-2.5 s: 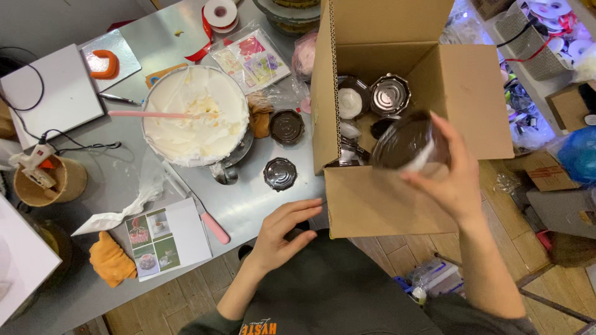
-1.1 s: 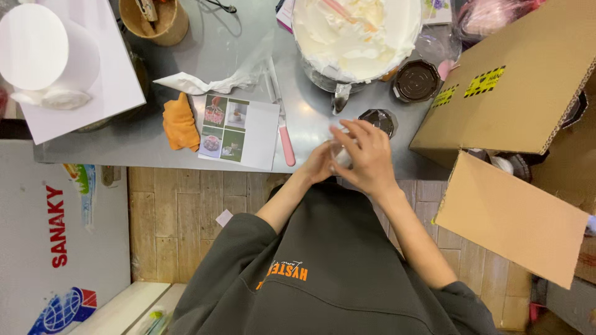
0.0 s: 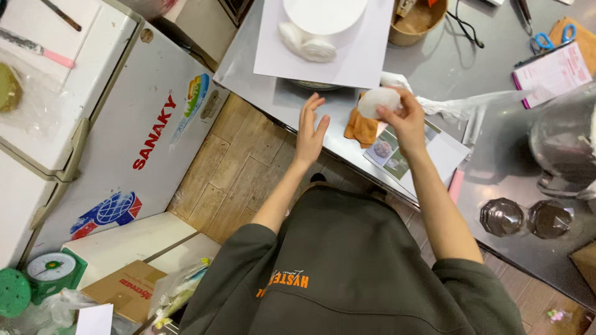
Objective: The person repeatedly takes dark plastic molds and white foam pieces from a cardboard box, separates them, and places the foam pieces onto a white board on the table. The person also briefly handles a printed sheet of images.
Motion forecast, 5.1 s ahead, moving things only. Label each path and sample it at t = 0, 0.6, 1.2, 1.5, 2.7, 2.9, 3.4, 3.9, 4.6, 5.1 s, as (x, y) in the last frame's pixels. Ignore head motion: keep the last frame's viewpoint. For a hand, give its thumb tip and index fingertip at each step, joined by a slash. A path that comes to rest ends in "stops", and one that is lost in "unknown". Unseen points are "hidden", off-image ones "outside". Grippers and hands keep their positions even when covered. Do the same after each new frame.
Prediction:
dark plastic container with clear lid: hidden hidden hidden hidden hidden hidden outside (528, 283) (495, 248) (511, 234)
white foam rose: (378, 102) (354, 40) (356, 35) (359, 30) hidden hidden hidden (330, 42) stops
white foam rose: hidden hidden hidden hidden hidden hidden outside (503, 268) (485, 232) (495, 216)
white square board with round white cake: (322, 23) (322, 23) (326, 11) (325, 11) (339, 47) stops
left hand: (331, 113)/(324, 93) (319, 108)/(306, 74) (322, 113)/(311, 79) (326, 117)/(316, 82) (525, 306)/(566, 293) (539, 323)/(582, 312) outside (521, 322)/(584, 295) (486, 257)/(513, 244) (488, 209)/(502, 197)
right hand: (375, 103)/(382, 81) (348, 41)/(359, 18) (351, 43)/(382, 14) (348, 26)/(372, 11) outside outside outside (535, 298)/(521, 298) (480, 247)/(472, 253) (514, 227)/(502, 232)

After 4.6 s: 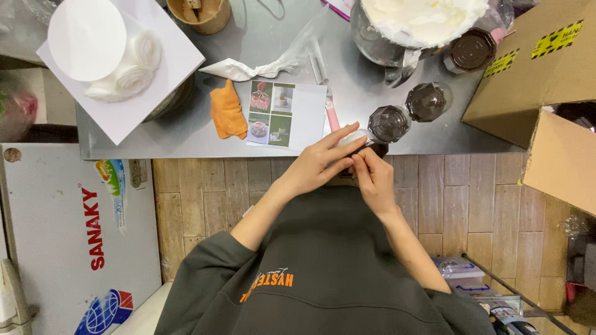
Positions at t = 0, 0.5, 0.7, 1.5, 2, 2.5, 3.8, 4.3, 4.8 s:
dark plastic container with clear lid: (361, 151) (381, 129) (393, 119) (404, 119) (411, 90) stops
white foam rose: (352, 141) (366, 121) (371, 113) (335, 130) (269, 120) (206, 158) (138, 63) (136, 61) (143, 57)
white square board with round white cake: (116, 56) (116, 56) (116, 56) (116, 56) (116, 56) (116, 56) (106, 38) (108, 37) (83, 32)
left hand: (352, 164)/(365, 140) (362, 118)/(366, 100) (354, 105)/(353, 101) (338, 126)/(332, 110) (269, 123)/(262, 106) (216, 170)/(208, 149) (162, 131)/(139, 105) (165, 131)/(141, 105) (178, 132)/(147, 105)
right hand: (355, 157)/(356, 165) (379, 121)/(376, 131) (416, 112)/(414, 124) (397, 124)/(399, 131) (404, 99)/(417, 92) (220, 161)/(212, 138) (146, 64)/(140, 44) (145, 62)/(139, 40) (150, 78)/(166, 47)

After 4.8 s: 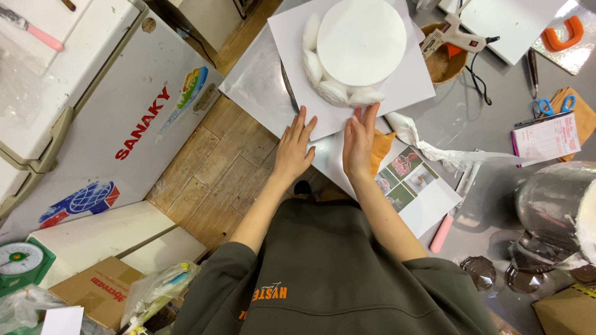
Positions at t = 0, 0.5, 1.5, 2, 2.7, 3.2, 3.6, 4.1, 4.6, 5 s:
white foam rose: (365, 97) (385, 89) stops
white square board with round white cake: (354, 56) (358, 62) outside stops
left hand: (314, 148)/(315, 116) (336, 164)/(334, 128) (442, 274)/(464, 264) outside outside outside outside outside outside outside
right hand: (354, 114)/(378, 95) (379, 138)/(407, 119) outside outside outside outside outside outside outside outside

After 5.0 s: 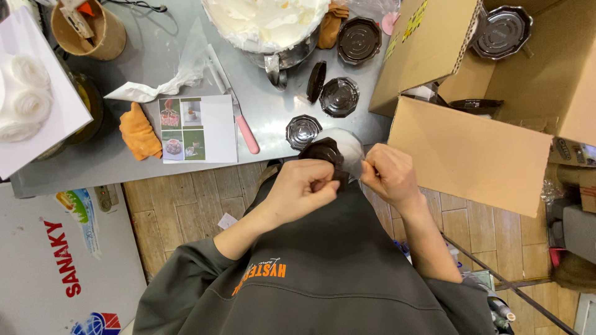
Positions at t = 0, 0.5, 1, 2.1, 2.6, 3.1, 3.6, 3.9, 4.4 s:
dark plastic container with clear lid: (304, 132) (304, 132) (304, 132) (304, 132) (304, 132) (304, 132) (296, 122) (285, 115) (289, 122)
dark plastic container with clear lid: (328, 155) (325, 156) (318, 184) (317, 114) (318, 97) (308, 92) stops
white foam rose: (346, 147) (339, 143) (304, 168) (286, 139) (255, 81) (255, 81) (241, 77) (209, 122) (94, 165)
left hand: (335, 186)/(315, 186) (333, 191)/(324, 187) (311, 223)/(302, 218) (292, 111)/(313, 101) (293, 101)/(303, 103) (273, 89)/(263, 61) (272, 81)/(243, 58) (236, 125)/(236, 106) (119, 156)/(134, 148)
right hand: (362, 161)/(371, 166) (350, 156)/(350, 139) (339, 177)/(320, 163) (308, 163)/(297, 165) (321, 132)/(341, 98) (328, 117)/(364, 91) (295, 147)/(280, 135) (263, 137)/(259, 104) (144, 158)/(136, 134)

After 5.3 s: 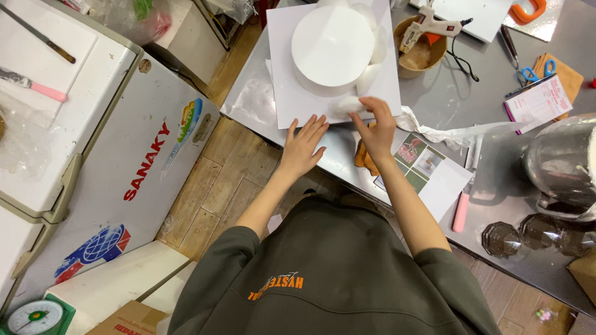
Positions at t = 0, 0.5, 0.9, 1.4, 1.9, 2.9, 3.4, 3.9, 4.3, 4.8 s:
dark plastic container with clear lid: hidden hidden hidden hidden hidden outside outside (515, 289) (335, 212) (263, 187)
white foam rose: (350, 105) (347, 96) (344, 96) (343, 97) (338, 97) stops
white foam rose: hidden hidden hidden hidden hidden hidden hidden hidden (343, 203) (270, 179)
white square board with round white cake: (333, 60) (327, 81) stops
left hand: (324, 147)/(327, 121) (323, 147)/(324, 125) (330, 138)/(315, 105) (329, 117)/(321, 106) (324, 153)/(321, 131) (511, 288)/(512, 276) outside (491, 313)/(501, 315) (346, 227)/(346, 220) (282, 192)/(277, 199)
right hand: (350, 109)/(360, 94) (345, 100)/(359, 88) (340, 96)/(362, 94) (340, 108)/(343, 103) (365, 175)/(369, 155) outside outside (527, 303)/(545, 266) (350, 235)/(362, 230) (286, 191)/(292, 188)

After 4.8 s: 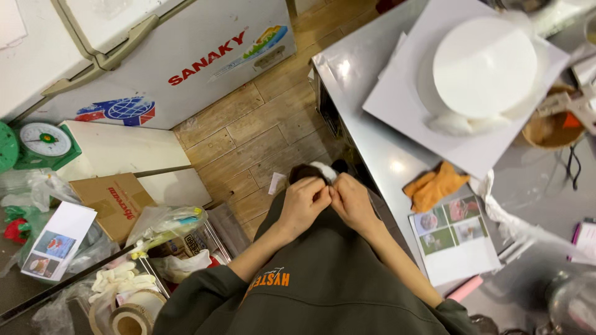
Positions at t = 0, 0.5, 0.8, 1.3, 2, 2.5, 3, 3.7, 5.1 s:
dark plastic container with clear lid: (314, 175) (311, 133) (286, 61) (317, 89) (329, 63) (368, 87) (368, 87) (368, 87) hidden
white foam rose: (323, 170) (311, 137) (318, 86) (312, 61) (301, 141) (331, 175) (372, 147) (409, 139) hidden
left hand: (328, 190)/(319, 193) (292, 151)/(285, 152) (257, 62)/(257, 86) (302, 138)/(304, 128) (318, 67)/(316, 69) (362, 87)/(366, 73) (356, 143)/(376, 130) (394, 135)/(395, 123) (390, 285)/(405, 283)
right hand: (329, 190)/(337, 191) (330, 154)/(335, 161) (344, 111)/(344, 117) (351, 79)/(331, 48) (309, 123)/(305, 117) (327, 178)/(352, 166) (364, 155)/(385, 153) (404, 143)/(410, 156) outside

